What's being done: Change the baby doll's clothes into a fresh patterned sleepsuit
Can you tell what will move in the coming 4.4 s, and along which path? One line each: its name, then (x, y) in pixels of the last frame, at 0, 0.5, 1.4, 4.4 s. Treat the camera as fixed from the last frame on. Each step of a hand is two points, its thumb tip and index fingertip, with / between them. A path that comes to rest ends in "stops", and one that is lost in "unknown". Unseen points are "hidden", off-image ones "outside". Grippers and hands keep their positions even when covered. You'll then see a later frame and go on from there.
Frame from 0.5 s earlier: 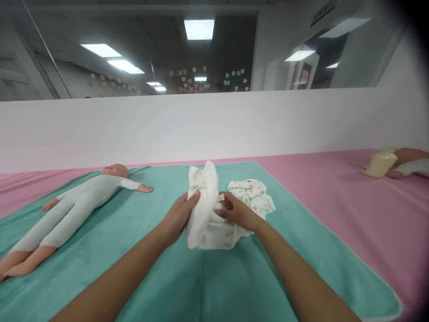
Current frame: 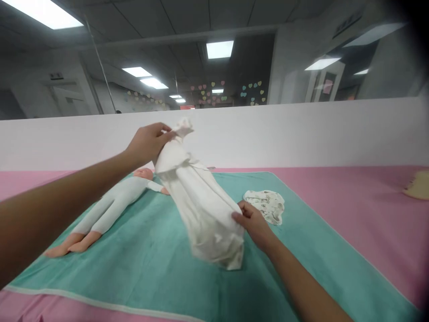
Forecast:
white patterned baby top: (204, 207) (197, 241) (184, 230) (200, 214)
left hand: (177, 132)/(173, 134) (211, 194)/(217, 190) (140, 202)/(134, 205) unknown
right hand: (234, 217)/(238, 218) (229, 218)/(226, 217) (227, 205)/(231, 209) (224, 194)/(224, 191)

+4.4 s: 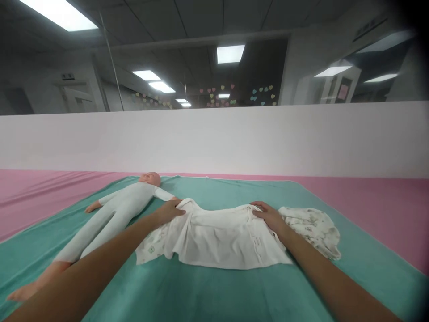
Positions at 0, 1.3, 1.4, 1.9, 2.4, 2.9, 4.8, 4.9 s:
white patterned baby top: (221, 235) (217, 235) (218, 236) (221, 239) (220, 251) (213, 264) (221, 252) (221, 252)
right hand: (254, 211)/(251, 205) (285, 254)/(261, 248) (285, 252)/(266, 251) (302, 251)/(297, 254) (304, 261)/(301, 266) (280, 250)/(265, 248) (236, 216)/(234, 213) unknown

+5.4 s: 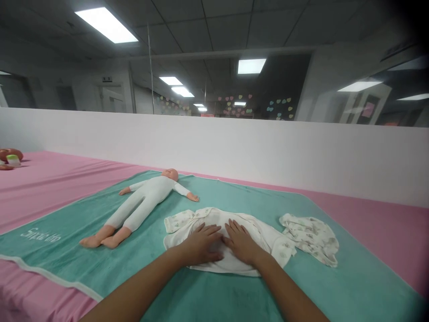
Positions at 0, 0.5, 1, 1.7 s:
left hand: (221, 258)/(225, 236) (217, 284)/(215, 272) (207, 263)/(209, 262) (217, 242)/(220, 239)
right hand: (224, 237)/(225, 224) (238, 290)/(230, 266) (242, 265)/(241, 274) (239, 278)/(239, 286)

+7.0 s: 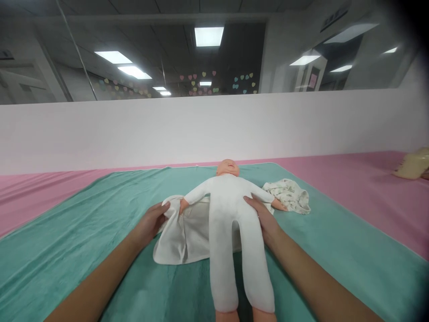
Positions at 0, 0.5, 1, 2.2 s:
white patterned baby top: (198, 228) (187, 225) (182, 216) (179, 224)
baby doll with white cloth body: (231, 206) (220, 216) hidden (209, 226)
left hand: (173, 203)/(182, 202) (187, 205)/(193, 207) (194, 210)/(200, 206) (166, 207)/(164, 216)
right hand: (246, 199)/(248, 192) (233, 208)/(235, 200) unknown

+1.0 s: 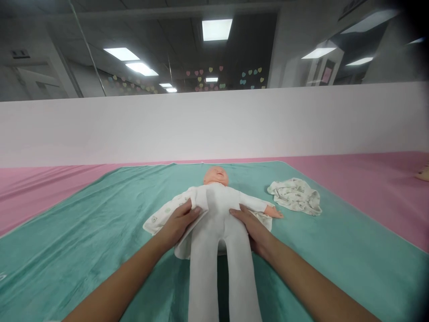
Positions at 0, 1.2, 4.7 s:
white patterned baby top: (189, 211) (185, 219) (209, 216)
baby doll with white cloth body: hidden (214, 223) (237, 231)
left hand: (201, 206)/(206, 203) (173, 202)/(170, 210) (257, 208)/(261, 196)

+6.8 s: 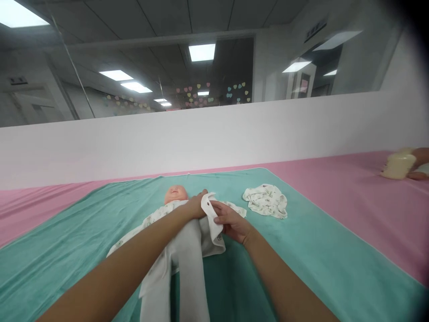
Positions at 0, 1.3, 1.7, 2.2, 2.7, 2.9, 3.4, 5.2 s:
white patterned baby top: (204, 229) (183, 226) (186, 227) (183, 229) (199, 213) (205, 209) (199, 211) (205, 212)
baby doll with white cloth body: hidden (180, 240) (180, 240) (178, 240) (200, 220) (206, 216) (202, 217) (205, 220)
right hand: (216, 222)/(208, 202) (206, 236)/(194, 225) (210, 216)/(215, 229) (204, 223)/(206, 228) (217, 205)/(212, 202) (220, 201)/(214, 197) (219, 204)/(214, 203) (273, 202)/(268, 197)

